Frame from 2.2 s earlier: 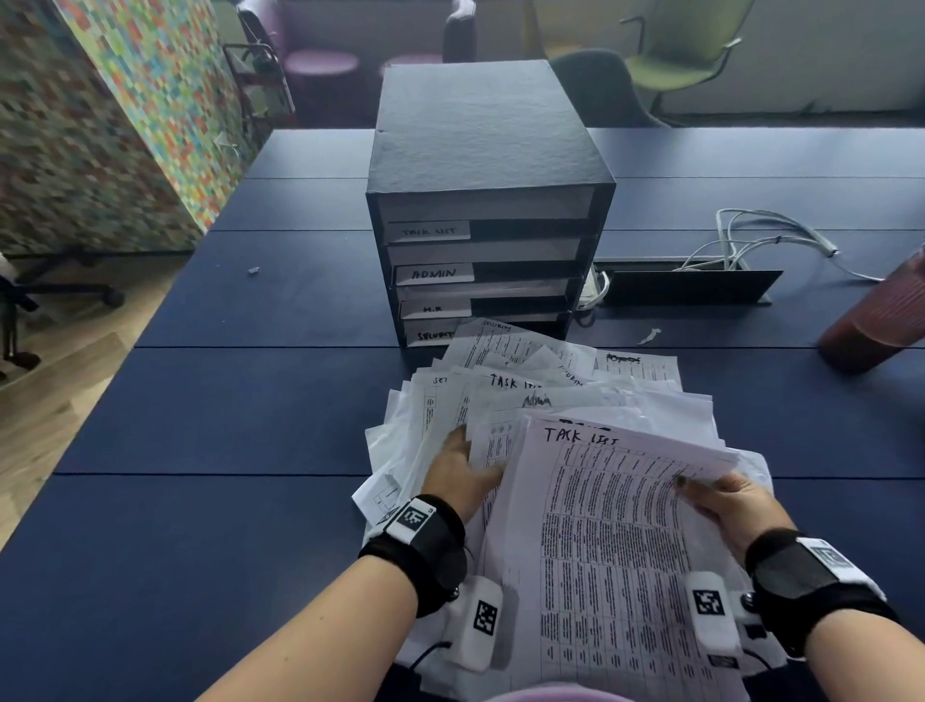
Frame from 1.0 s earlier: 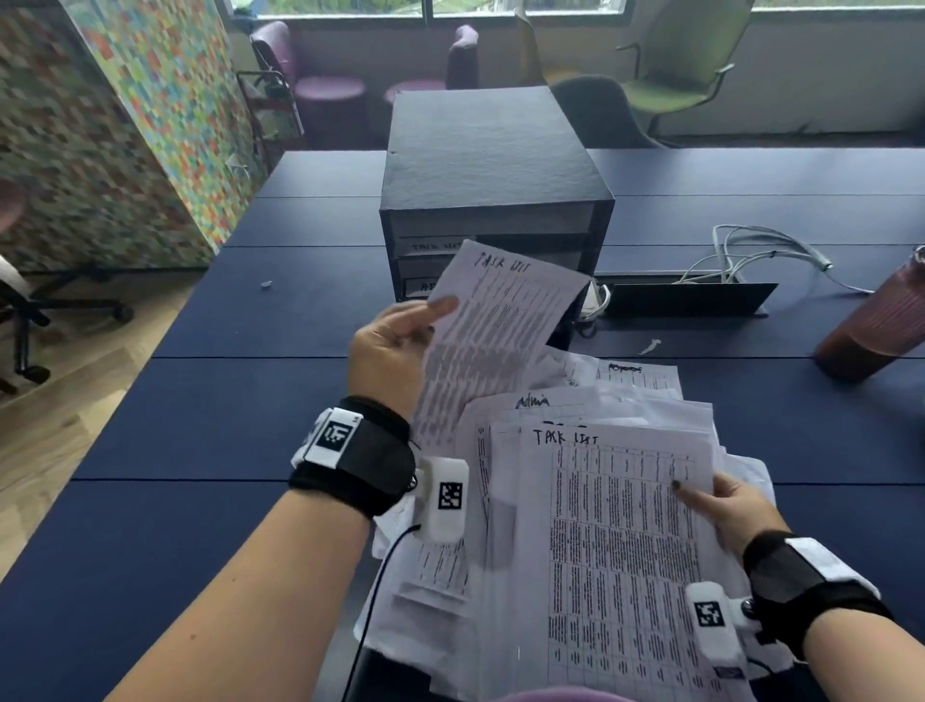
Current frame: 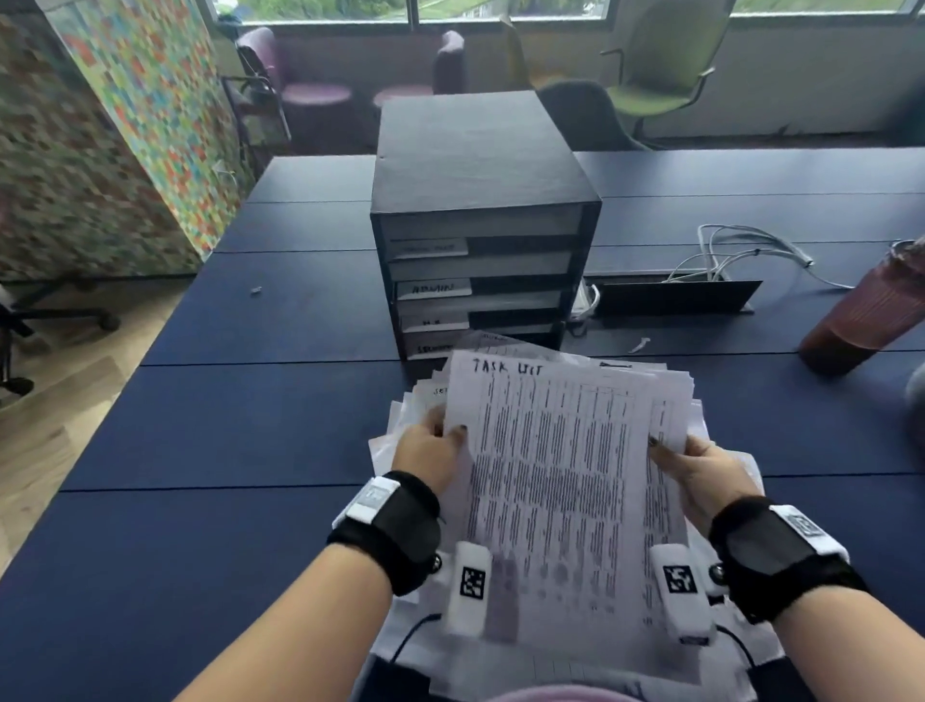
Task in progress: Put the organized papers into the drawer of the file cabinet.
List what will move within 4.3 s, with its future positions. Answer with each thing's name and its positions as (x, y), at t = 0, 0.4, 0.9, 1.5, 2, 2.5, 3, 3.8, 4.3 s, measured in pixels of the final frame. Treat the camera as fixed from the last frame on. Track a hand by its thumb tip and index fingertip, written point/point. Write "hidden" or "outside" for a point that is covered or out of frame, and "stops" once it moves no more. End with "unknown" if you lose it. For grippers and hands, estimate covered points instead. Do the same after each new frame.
stack of task list papers: (578, 521) (568, 533) (619, 549) (612, 551) (611, 548) (608, 548) (609, 546) (619, 543) (617, 543)
messy pile of loose papers: (426, 420) (426, 420) (482, 424) (479, 421) (475, 426) (480, 418) (463, 428) (468, 431) (471, 422)
left hand: (457, 424)/(455, 396) (481, 456)/(480, 452) (456, 450)/(441, 433) (483, 437)/(480, 449) (487, 446)/(444, 409) (484, 450)/(474, 423) (459, 476)/(467, 459) (511, 457)/(479, 432) (494, 460)/(504, 452)
right hand: (646, 455)/(633, 431) (619, 456)/(621, 445) (679, 481)/(673, 466) (651, 474)/(659, 458) (649, 472)/(652, 462) (669, 491)/(654, 465) (667, 490)/(652, 468) (680, 497)/(660, 467) (662, 482)/(665, 465)

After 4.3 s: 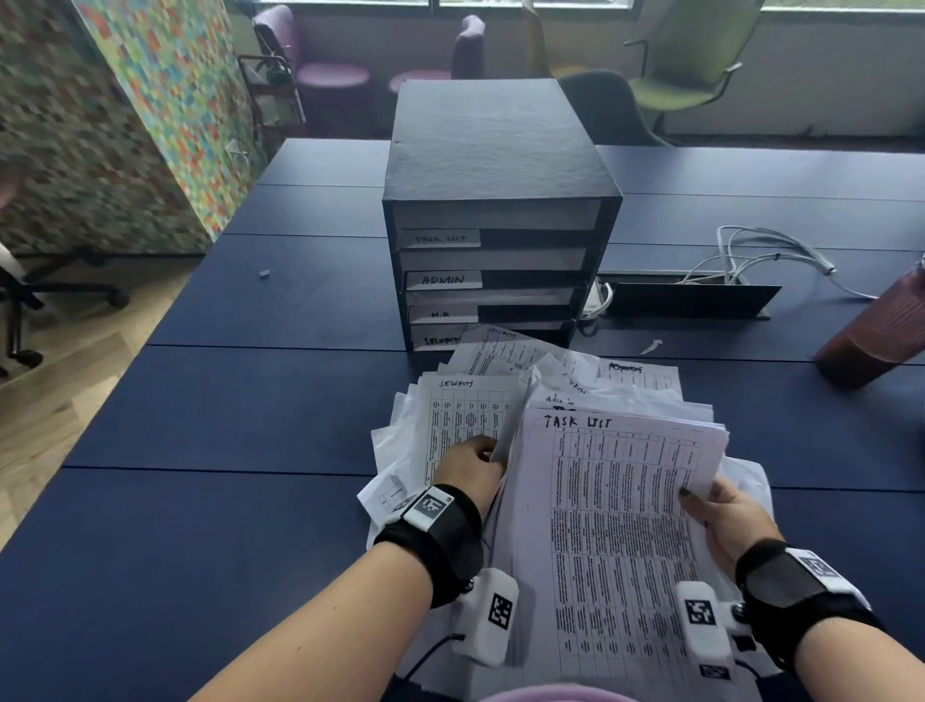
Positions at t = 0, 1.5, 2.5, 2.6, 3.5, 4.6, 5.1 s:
stack of task list papers: (619, 547) (624, 505) (613, 529) (615, 526) (622, 539) stops
messy pile of loose papers: (477, 420) (459, 633) (477, 461) (476, 462) (474, 426) (480, 412) (484, 405)
left hand: (498, 458)/(508, 450) (428, 365)/(444, 352) (431, 449)/(431, 445) (429, 440)/(420, 419) (493, 453)/(506, 426) (501, 448)/(508, 431) (488, 415)/(505, 428)
right hand: (668, 489)/(672, 472) (702, 457)/(688, 432) (681, 489)/(684, 470) (666, 473)/(679, 470) (701, 512)/(689, 473) (673, 491)/(678, 473) (686, 504)/(682, 473)

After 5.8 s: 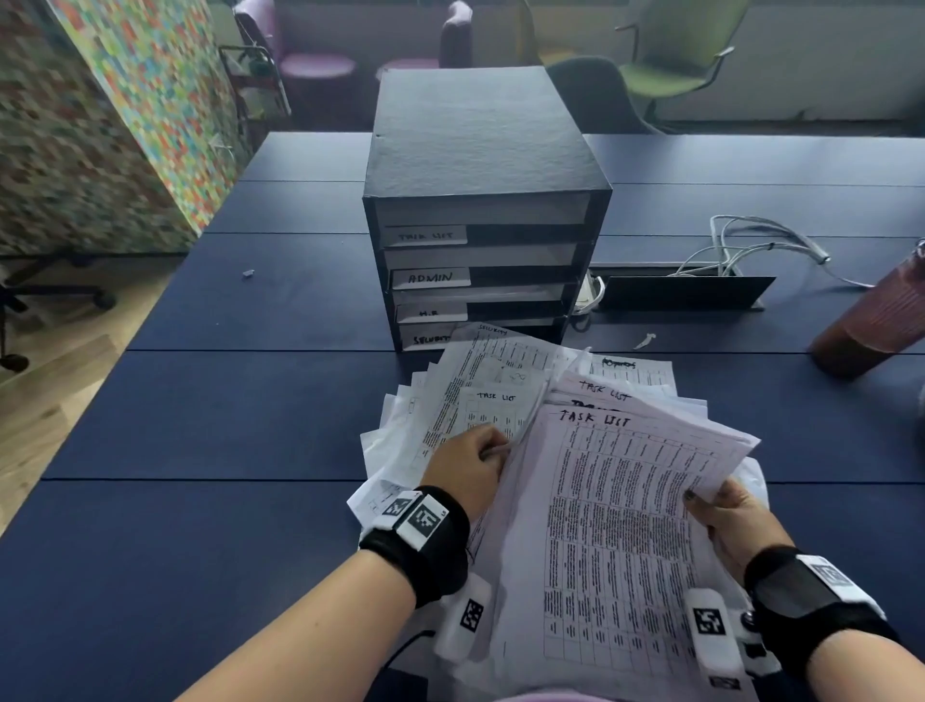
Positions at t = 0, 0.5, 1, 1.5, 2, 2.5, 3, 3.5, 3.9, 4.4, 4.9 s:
stack of task list papers: (614, 543) (615, 544) (616, 545) (616, 545) (614, 543) (612, 542) (617, 539) (649, 533) (578, 524) (566, 499) (568, 525)
few task list sheets: (499, 412) (494, 414) (499, 415) (512, 405) (490, 358) (461, 274) (407, 280) (416, 437) (448, 490) hidden hidden
messy pile of loose papers: (455, 412) (449, 415) (456, 416) (460, 407) (468, 492) (405, 439) stops
left hand: (498, 450)/(508, 461) (497, 447)/(481, 437) (500, 448)/(510, 442) (481, 428)/(478, 445) (435, 367)/(447, 371) (357, 264)/(381, 250) (240, 186)/(264, 176) (299, 350)/(313, 341) (435, 397)/(453, 395) (476, 400)/(477, 396) (486, 449)/(495, 428)
right hand: (694, 511)/(678, 468) (679, 507)/(679, 471) (693, 509)/(680, 470) (687, 510)/(678, 470) (693, 512)/(677, 471) (696, 512)/(678, 474) (677, 492)/(685, 479) (725, 488)/(721, 450) (639, 464)/(630, 428) (628, 445)/(624, 425) (643, 472)/(631, 432)

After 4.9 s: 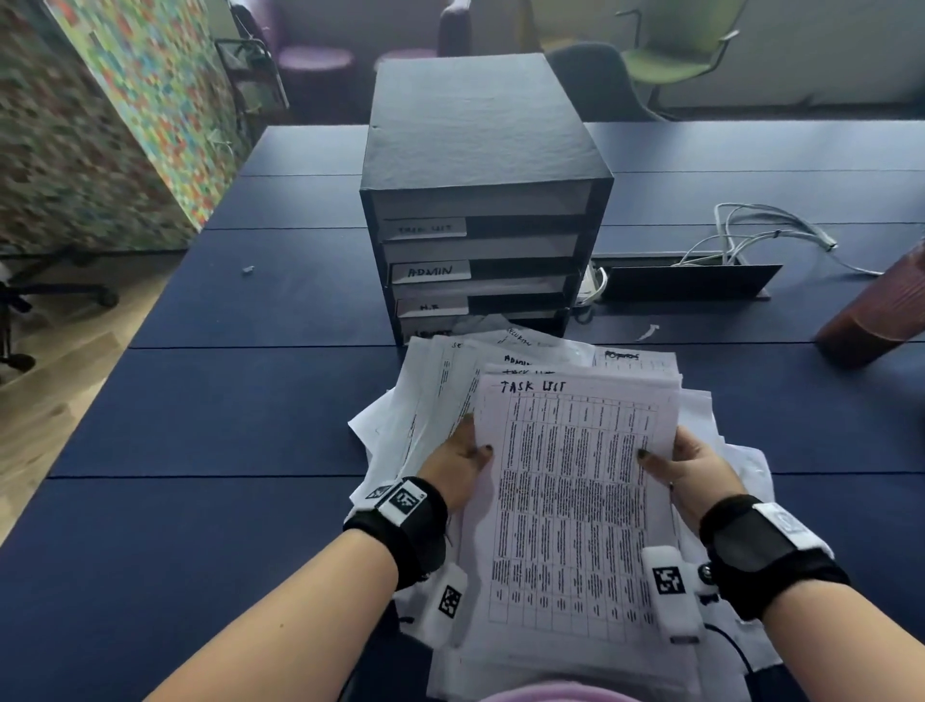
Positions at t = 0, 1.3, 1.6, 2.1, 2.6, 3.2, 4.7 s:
stack of task list papers: (571, 518) (627, 532) stops
messy pile of loose papers: (441, 405) (474, 423) (471, 457) stops
left hand: (488, 443)/(496, 421) (474, 455)/(488, 468) (387, 407)/(369, 390) (385, 410)/(381, 403) (437, 461)/(445, 434) (421, 428)/(415, 411) (438, 461)/(432, 447)
right hand: (646, 465)/(634, 424) (708, 491)/(693, 450) (708, 491)/(693, 452) (687, 478)/(685, 451) (709, 494)/(693, 452) (696, 484)/(691, 452) (691, 486)/(685, 450)

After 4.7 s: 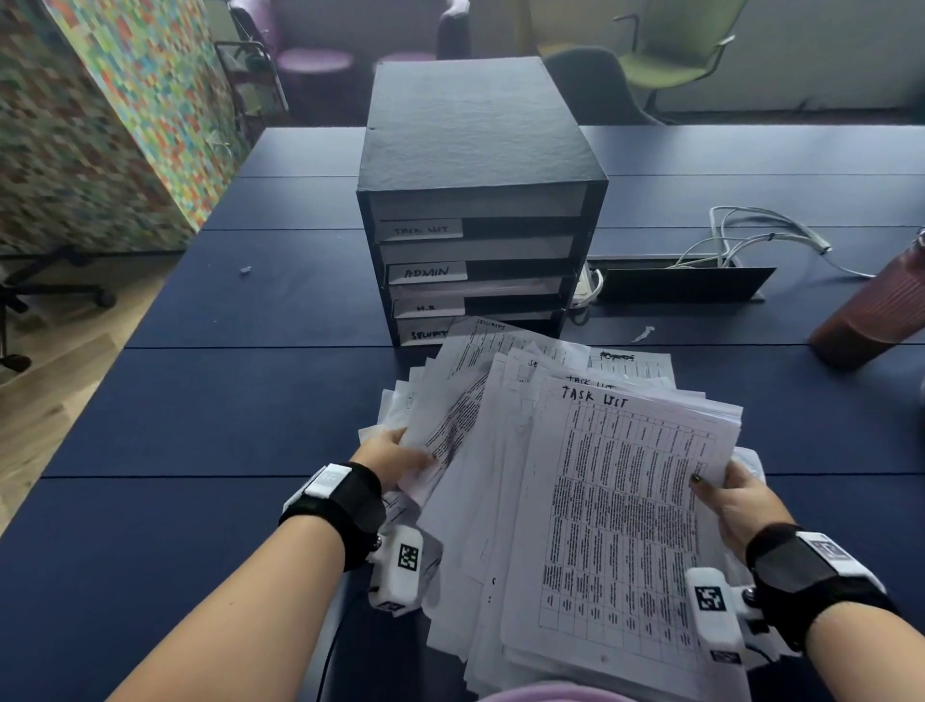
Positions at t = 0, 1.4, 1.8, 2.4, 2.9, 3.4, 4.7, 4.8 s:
messy pile of loose papers: (470, 456) (471, 461) (468, 465) (466, 464) (470, 430) (465, 429) (476, 414) (474, 415)
left hand: (434, 461)/(428, 448) (431, 479)/(432, 475) (438, 493)/(432, 490) (456, 420)/(447, 407) (488, 420)/(505, 438) (547, 461)/(505, 442) (486, 439)/(492, 423) (512, 444)/(516, 408)
right hand: (686, 486)/(680, 451) (702, 496)/(686, 454) (690, 502)/(679, 461) (698, 500)/(682, 458) (690, 488)/(690, 455) (695, 492)/(689, 459) (702, 498)/(698, 468) (702, 498)/(697, 468)

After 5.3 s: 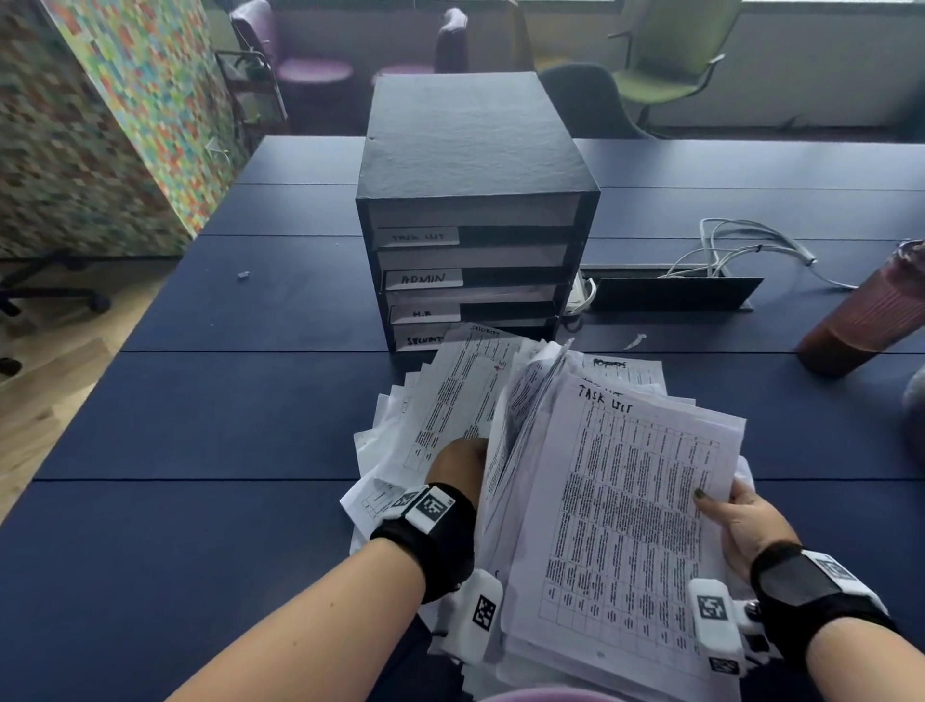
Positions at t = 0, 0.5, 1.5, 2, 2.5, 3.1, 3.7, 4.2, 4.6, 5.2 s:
stack of task list papers: (629, 533) (627, 532) (643, 535) (662, 547) (673, 544) (640, 554) (636, 510) (574, 515) (575, 521) (588, 534)
bunch of printed sheets: hidden (514, 331) (417, 228) (437, 284) (473, 472) (481, 482) (455, 432) hidden hidden hidden
messy pile of loose papers: (470, 420) (496, 461) (479, 571) (479, 571) (479, 571) (479, 571) (479, 571) (479, 571) (479, 571) (455, 466)
left hand: (490, 451)/(491, 461) (465, 404)/(466, 401) (287, 219)/(291, 231) (327, 294)/(328, 298) (412, 450)/(418, 440) (418, 447)/(411, 433) (378, 418)/(383, 417) (472, 454)/(479, 430) (499, 468)/(501, 452) (440, 451)/(423, 435)
right hand: (692, 501)/(688, 472) (693, 500)/(693, 474) (710, 512)/(713, 485) (734, 522)/(740, 498) (735, 518)/(737, 495) (701, 536)/(700, 498) (703, 502)/(699, 473) (631, 492)/(629, 458) (641, 498)/(634, 467) (642, 497)/(646, 468)

